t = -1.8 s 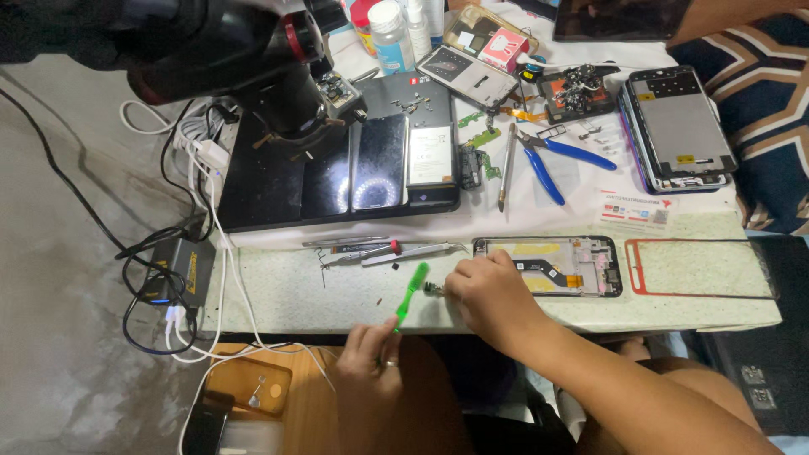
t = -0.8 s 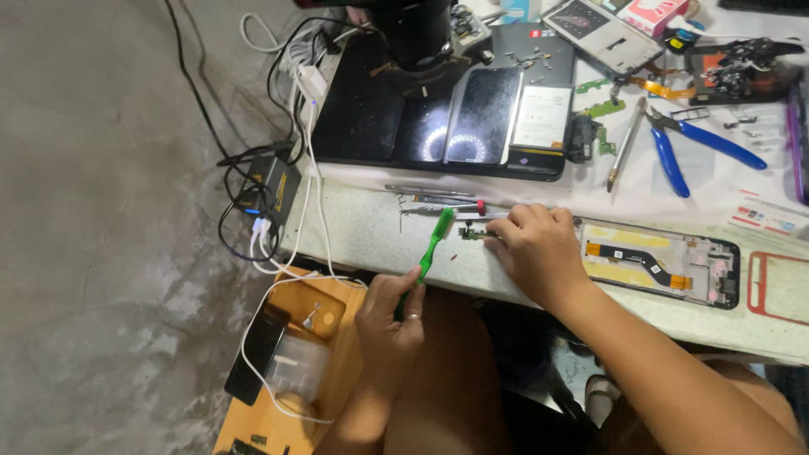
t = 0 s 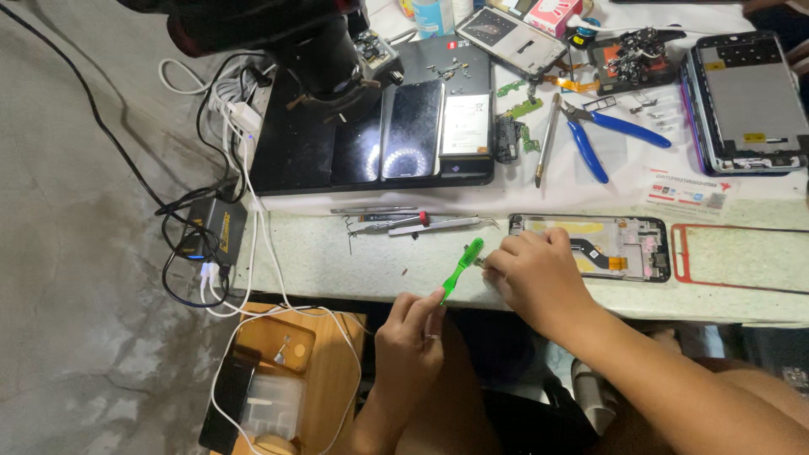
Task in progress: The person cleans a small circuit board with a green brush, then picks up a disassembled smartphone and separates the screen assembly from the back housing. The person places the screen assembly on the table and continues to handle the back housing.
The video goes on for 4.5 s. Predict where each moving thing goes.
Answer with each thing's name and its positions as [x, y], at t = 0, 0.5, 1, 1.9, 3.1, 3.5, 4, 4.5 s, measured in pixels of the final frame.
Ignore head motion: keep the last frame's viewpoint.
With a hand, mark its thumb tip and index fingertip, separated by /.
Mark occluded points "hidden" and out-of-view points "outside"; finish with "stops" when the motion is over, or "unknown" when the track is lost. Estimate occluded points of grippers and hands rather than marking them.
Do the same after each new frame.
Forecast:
green toothbrush: [456, 273] [440, 278] [429, 266] [420, 265] [401, 260] [424, 224] [411, 176] [360, 181]
small circuit board: [480, 263] [466, 265] [465, 262] [471, 259] [459, 252] [581, 144] [606, 119] [580, 95]
left hand: [438, 310]/[441, 290] [419, 317]/[427, 292] [417, 313]/[425, 288] [409, 306]/[407, 287] [399, 282]/[390, 279] [418, 252]/[411, 252] [430, 205]/[433, 213] [383, 201]/[378, 201]
right hand: [490, 274]/[493, 269] [492, 278]/[482, 276] [498, 280]/[488, 276] [488, 263]/[490, 258] [478, 260]/[485, 260] [596, 153]/[601, 162] [619, 119]/[622, 125] [598, 105]/[601, 100]

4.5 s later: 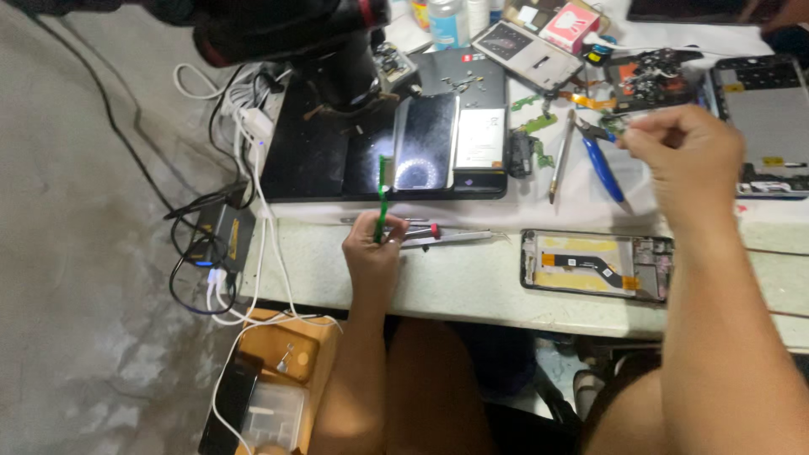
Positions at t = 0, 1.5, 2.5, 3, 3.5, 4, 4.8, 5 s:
green toothbrush: [383, 202] [361, 205] [456, 259] [457, 261] [447, 259] [450, 258] [448, 252] [404, 218]
disassembled smartphone with screen: [599, 265] [599, 265] [588, 279] [586, 275] [565, 288] [567, 289] [564, 283] [585, 260]
left hand: [406, 222]/[401, 223] [380, 229]/[376, 224] [439, 277]/[431, 260] [442, 277]/[431, 265] [436, 276]/[427, 264] [438, 275]/[429, 264] [426, 266]/[422, 254] [383, 236]/[375, 227]
right hand: [630, 135]/[633, 130] [613, 269]/[623, 249] [589, 323]/[571, 243] [587, 320]/[570, 241] [573, 320]/[566, 242] [682, 267]/[677, 233] [571, 327]/[563, 275] [597, 308]/[592, 253]

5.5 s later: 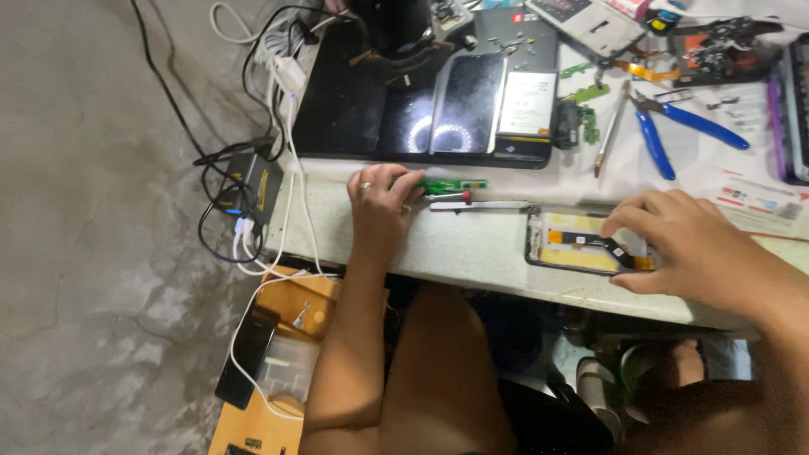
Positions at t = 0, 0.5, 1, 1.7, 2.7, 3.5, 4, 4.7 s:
green toothbrush: [440, 185] [423, 190] stops
disassembled smartphone with screen: [602, 244] [599, 267] [605, 234] [600, 238] [578, 229] [573, 233] [583, 234] [578, 239]
left hand: [421, 194]/[419, 178] [538, 272]/[538, 240] [539, 239]/[535, 228] [537, 244]/[526, 226] [520, 237]/[509, 222] [521, 240]/[507, 226] [526, 243]/[512, 228] [509, 239]/[537, 220]
right hand: [619, 284]/[612, 236] [619, 298]/[604, 258] [685, 231]/[672, 209] [620, 274]/[644, 226] [597, 244]/[629, 216] [596, 247]/[628, 223] [596, 255]/[635, 226] [593, 260]/[627, 231]

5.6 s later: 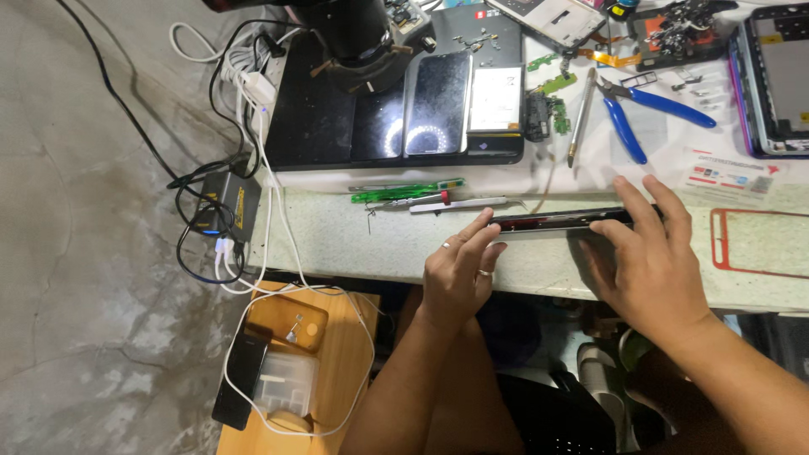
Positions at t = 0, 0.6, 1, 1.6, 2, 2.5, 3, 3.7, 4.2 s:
disassembled smartphone with screen: [565, 221] [568, 232] [571, 234] [595, 229] [643, 213] [618, 163] [619, 187] [618, 202] [607, 177]
left hand: [501, 242]/[493, 227] [499, 244]/[486, 243] [503, 245]/[488, 243] [554, 271]/[564, 209] [565, 245]/[593, 158] [589, 243]/[573, 154] [585, 254]/[575, 153] [583, 264]/[578, 171] [580, 247]/[555, 163]
right hand: [585, 242]/[602, 219] [603, 257]/[603, 235] [618, 268]/[606, 245] [632, 234]/[642, 221] [701, 173]/[673, 177] [614, 226]/[653, 102] [603, 241]/[620, 146] [600, 263]/[620, 159] [652, 226]/[685, 122]

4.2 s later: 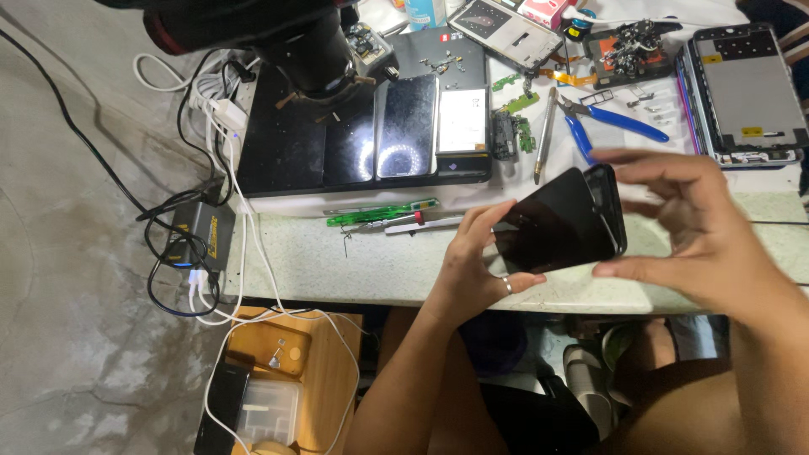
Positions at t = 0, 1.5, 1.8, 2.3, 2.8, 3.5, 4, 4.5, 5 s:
disassembled smartphone with screen: [560, 221] [562, 198] [586, 204] [609, 216] [623, 211] [622, 215] [627, 219] [618, 197] [593, 201]
left hand: [543, 282]/[514, 203] [537, 272]/[490, 209] [528, 256]/[512, 247] [565, 260]/[561, 272] [391, 252]/[399, 242] [561, 245]/[554, 228] [567, 270]/[566, 252] [564, 222]/[591, 202] [556, 218]/[574, 194]
right hand: [600, 272]/[621, 178] [628, 215]/[635, 179] [630, 231]/[639, 203] [590, 244]/[621, 191] [602, 242]/[610, 220] [601, 255]/[680, 148] [570, 247]/[678, 159] [617, 185]/[649, 169] [609, 188]/[626, 185]

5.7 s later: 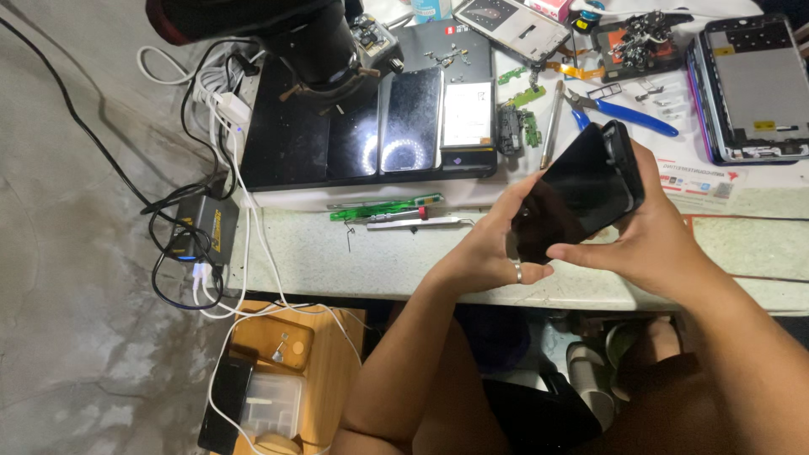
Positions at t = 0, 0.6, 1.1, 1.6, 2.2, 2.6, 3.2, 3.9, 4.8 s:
disassembled smartphone with screen: [578, 192] [564, 203] [564, 209] [559, 204] [556, 208] [553, 208] [545, 206] [569, 211] [579, 215]
left hand: [545, 278]/[546, 174] [554, 281]/[540, 180] [562, 284]/[544, 189] [561, 281]/[540, 184] [557, 286]/[539, 189] [550, 282]/[534, 188] [552, 280]/[529, 193] [555, 291]/[535, 195] [560, 284]/[539, 196]
right hand: [560, 258]/[601, 140] [540, 259]/[585, 144] [549, 274]/[578, 151] [546, 269]/[573, 145] [548, 276]/[565, 155] [546, 276]/[562, 155] [540, 268]/[563, 150] [572, 268]/[588, 134] [588, 272]/[595, 147]

